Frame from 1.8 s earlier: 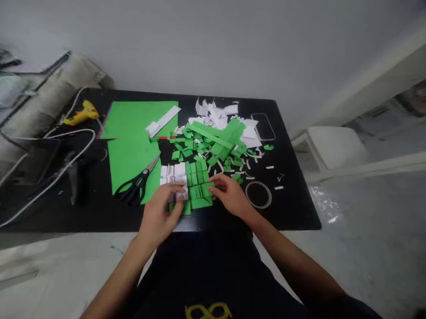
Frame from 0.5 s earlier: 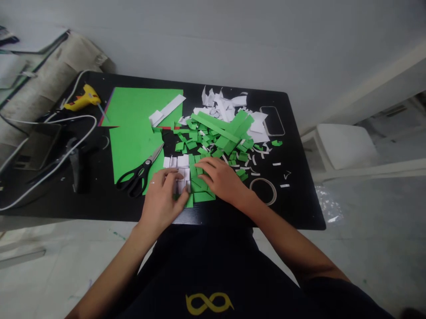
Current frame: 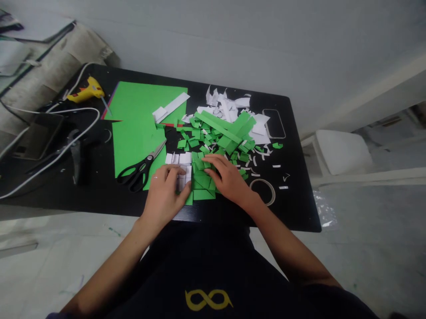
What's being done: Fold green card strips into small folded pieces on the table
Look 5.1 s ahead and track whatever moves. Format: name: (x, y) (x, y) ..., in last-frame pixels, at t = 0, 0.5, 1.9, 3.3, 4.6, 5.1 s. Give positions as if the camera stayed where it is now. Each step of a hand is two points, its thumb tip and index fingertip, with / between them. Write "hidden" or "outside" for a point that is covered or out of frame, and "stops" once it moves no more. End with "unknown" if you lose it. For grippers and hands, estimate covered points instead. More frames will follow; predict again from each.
black-handled scissors: (144, 166) (144, 166) (146, 160) (127, 164) (127, 168) (127, 168)
long green card strip: hidden hidden hidden (153, 152) (214, 203) (226, 225)
left hand: (187, 181)/(186, 175) (186, 181)/(185, 178) (148, 167)/(143, 160) (152, 172)/(145, 162) (203, 215)/(203, 214) (214, 217)/(203, 229)
right hand: (207, 168)/(199, 161) (208, 175)/(200, 164) (231, 194)/(226, 178) (200, 209)/(193, 200) (210, 208)/(206, 206) (226, 207)/(225, 207)

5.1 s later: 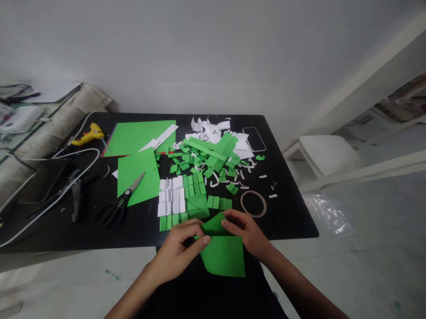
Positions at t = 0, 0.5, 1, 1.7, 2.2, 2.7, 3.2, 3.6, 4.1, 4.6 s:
long green card strip: (220, 243) (206, 227) (195, 230) (191, 203) (217, 211) (197, 219) (197, 199) (205, 161) (193, 158) (192, 157)
left hand: (208, 236)/(199, 250) (191, 214)/(193, 220) (166, 220)/(175, 226) unknown
right hand: (217, 224)/(218, 224) (220, 218)/(215, 209) (228, 207)/(225, 205) (222, 158)/(212, 161) (226, 129)/(222, 123) (203, 200)/(200, 193) (200, 174)/(199, 165) (205, 124)/(210, 125) (206, 121)/(204, 128) (205, 128)/(205, 121)

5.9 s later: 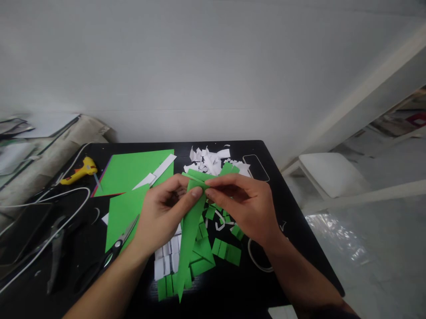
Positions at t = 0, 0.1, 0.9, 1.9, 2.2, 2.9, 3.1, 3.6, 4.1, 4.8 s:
long green card strip: (189, 232) (188, 232) (180, 237) (178, 237) (177, 237) (196, 222) (194, 223) (211, 194) (200, 194) (223, 220)
left hand: (200, 188)/(197, 198) (199, 187)/(197, 199) (203, 196)/(194, 208) (204, 196)/(196, 209) (203, 194)/(195, 206) (197, 184)/(196, 198) (197, 186)/(198, 195) (195, 198)/(191, 209) (180, 178)/(177, 178) (204, 196)/(194, 210)
right hand: (204, 194)/(204, 186) (204, 194)/(205, 186) (202, 204)/(206, 193) (202, 203)/(204, 194) (202, 202)/(204, 192) (207, 186)/(213, 191) (206, 187)/(213, 190) (244, 154)/(243, 160) (217, 199)/(218, 175) (200, 193)/(205, 191)

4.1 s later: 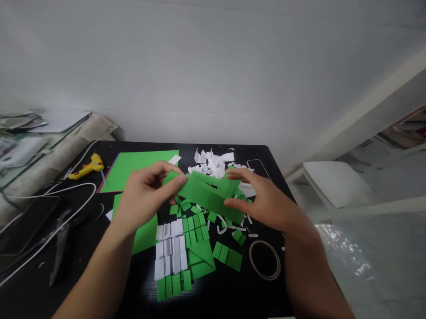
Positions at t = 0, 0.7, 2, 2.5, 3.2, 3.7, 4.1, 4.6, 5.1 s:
long green card strip: (205, 195) (227, 222) (229, 224) (231, 228) (229, 233) (230, 232) (229, 229) (226, 226) (221, 220)
left hand: (186, 178)/(183, 178) (209, 198)/(199, 211) (208, 197)/(210, 189) (207, 201)/(214, 191) (207, 201)/(213, 193) (208, 202)/(213, 194) (205, 200)/(209, 193) (204, 192)/(201, 204) (199, 187)/(198, 198)
right hand: (222, 201)/(223, 178) (206, 194)/(211, 193) (210, 189)/(215, 193) (209, 192)/(212, 197) (206, 199)/(212, 201) (205, 198)/(213, 201) (206, 196)/(212, 201) (205, 194)/(212, 201) (208, 188)/(208, 196)

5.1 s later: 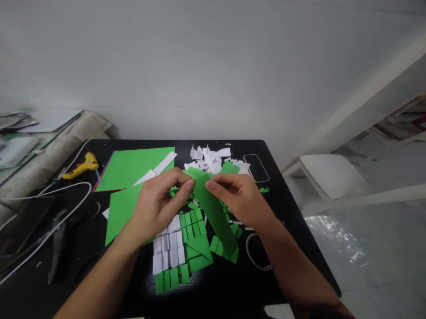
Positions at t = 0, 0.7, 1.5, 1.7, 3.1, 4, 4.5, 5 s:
long green card strip: (215, 214) (215, 214) (209, 281) (214, 298) (198, 304) (208, 291) (199, 265) (217, 297)
left hand: (193, 183)/(192, 194) (187, 177)/(187, 184) (197, 270)/(195, 280) (204, 287)/(204, 297) (188, 291)/(179, 304) (183, 284)/(174, 297) (178, 264)/(179, 246) (196, 292)/(200, 274)
right hand: (201, 183)/(202, 191) (202, 197)/(207, 211) (226, 275)/(228, 287) (223, 288)/(218, 293) (237, 282)/(240, 284) (228, 282)/(232, 280) (231, 268)/(229, 268) (207, 281)/(209, 286)

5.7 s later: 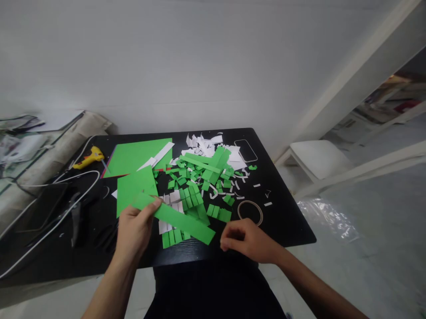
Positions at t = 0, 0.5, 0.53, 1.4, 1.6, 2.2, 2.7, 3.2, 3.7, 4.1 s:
long green card strip: (175, 217) (211, 246) (211, 246) (205, 244) (205, 248) (193, 251) (190, 250) (183, 258) (181, 258) (179, 262)
left hand: (164, 201)/(162, 202) (207, 218)/(202, 222) (207, 218)/(202, 222) (193, 211)/(191, 225) (194, 210)/(192, 223) (196, 205)/(188, 218) (195, 204)/(188, 221) (196, 209)/(192, 222) (197, 211)/(195, 225) (198, 213)/(192, 229)
right hand: (221, 241)/(223, 247) (199, 205)/(200, 206) (198, 205)/(199, 207) (196, 208)/(202, 211) (196, 211)/(199, 212) (192, 225)/(193, 212) (191, 224)/(196, 217) (197, 213)/(197, 206) (198, 215)/(199, 212) (199, 220)/(200, 215)

